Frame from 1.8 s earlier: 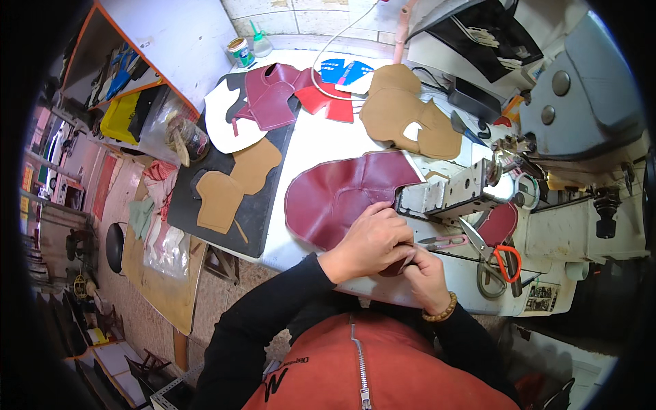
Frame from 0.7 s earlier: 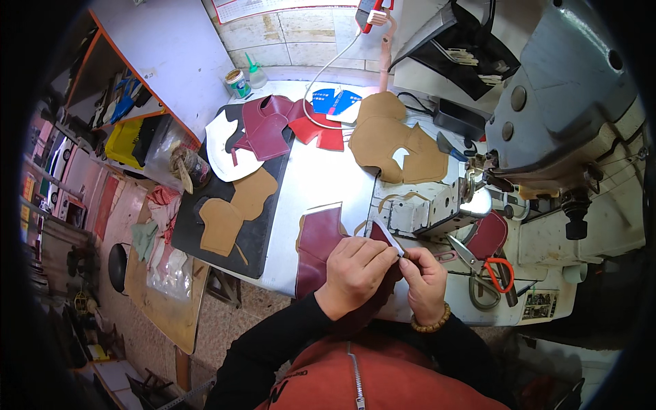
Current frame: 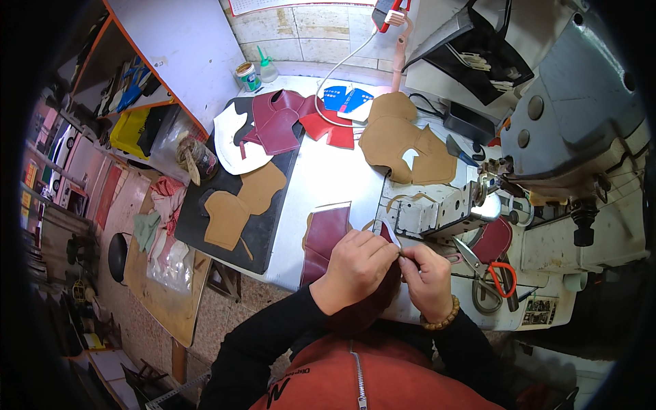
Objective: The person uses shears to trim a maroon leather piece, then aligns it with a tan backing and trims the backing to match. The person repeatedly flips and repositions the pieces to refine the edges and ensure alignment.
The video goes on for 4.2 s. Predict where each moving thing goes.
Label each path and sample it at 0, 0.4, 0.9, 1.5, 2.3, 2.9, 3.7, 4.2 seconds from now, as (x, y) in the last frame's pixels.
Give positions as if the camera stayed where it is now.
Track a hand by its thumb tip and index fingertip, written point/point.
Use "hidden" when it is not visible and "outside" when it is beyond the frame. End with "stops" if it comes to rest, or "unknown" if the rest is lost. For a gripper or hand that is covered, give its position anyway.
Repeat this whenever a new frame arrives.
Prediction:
thin white tape backing strip: (392, 235) (391, 236) (393, 238) (394, 239) (393, 245) (402, 253) stops

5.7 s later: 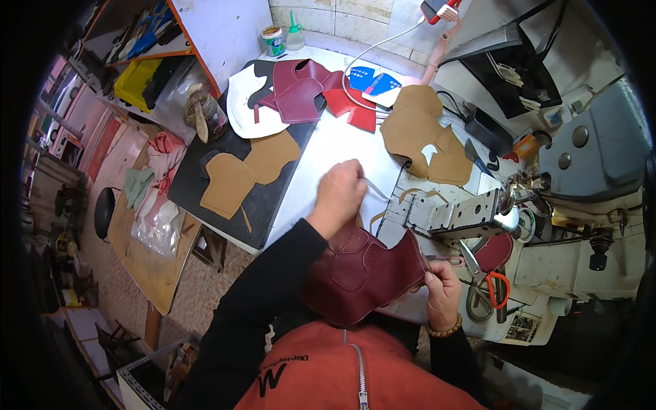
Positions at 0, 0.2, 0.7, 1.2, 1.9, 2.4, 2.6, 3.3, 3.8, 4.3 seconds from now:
large maroon leather shoe upper: (355, 269) (356, 268) (357, 262) (349, 260) (345, 212) (345, 212) (345, 212) (342, 206) (338, 218) (340, 219)
small notched maroon leather piece: (351, 108) (351, 108) (351, 108) (351, 108) (351, 108) (358, 112) (353, 111) (428, 292) (422, 300) (405, 322)
left hand: (357, 182)/(358, 178) (336, 216)/(340, 195) (329, 290)/(342, 262) (321, 254)/(330, 218) (347, 112)/(342, 101) (346, 122)/(344, 120) (340, 115)/(339, 111) (363, 263)/(376, 245) (329, 262)/(338, 248) (352, 309)/(359, 293)
right hand: (427, 273)/(421, 271) (433, 279)/(427, 277) (422, 289)/(419, 288) (415, 287)/(415, 286) (372, 303)/(366, 304) (372, 303)/(366, 303) (383, 303)/(377, 301) (442, 284)/(434, 272) (435, 293)/(430, 284) (420, 313)/(417, 309)

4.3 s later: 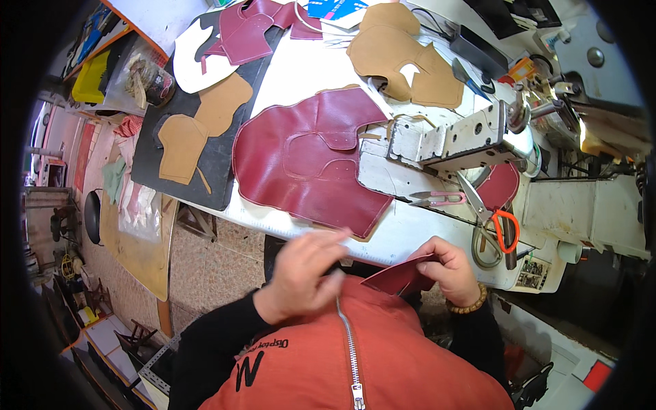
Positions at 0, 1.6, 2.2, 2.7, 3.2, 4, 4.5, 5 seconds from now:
small notched maroon leather piece: (402, 277) (398, 232) (394, 224) stops
left hand: (337, 267)/(341, 246) (380, 245)/(385, 204) (381, 246)/(384, 203) (381, 246)/(385, 211) (384, 246)/(385, 204) (381, 246)/(385, 202) (373, 247)/(383, 202) (370, 243)/(383, 201)
right hand: (419, 264)/(414, 259) (405, 218)/(407, 213) (400, 200)/(407, 200) (404, 203)/(412, 203) (407, 202)/(414, 203) (408, 200)/(416, 201) (409, 203)/(417, 204) (404, 200)/(413, 203)

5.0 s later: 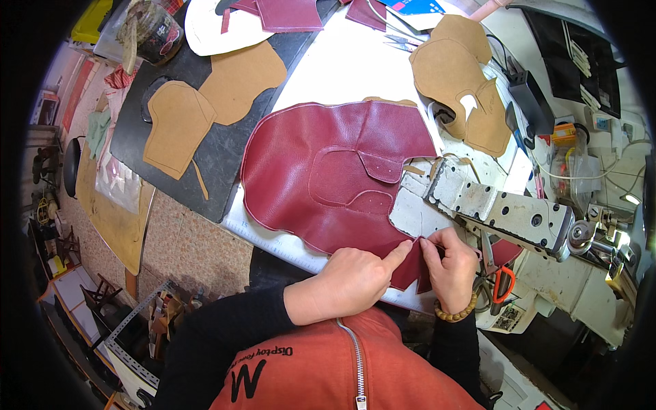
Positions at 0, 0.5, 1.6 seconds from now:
left hand: (380, 280)/(403, 237) (385, 275)/(411, 244) (384, 252)/(426, 229)
right hand: (423, 240)/(431, 245) (421, 242)/(432, 239) (408, 277)/(406, 273)

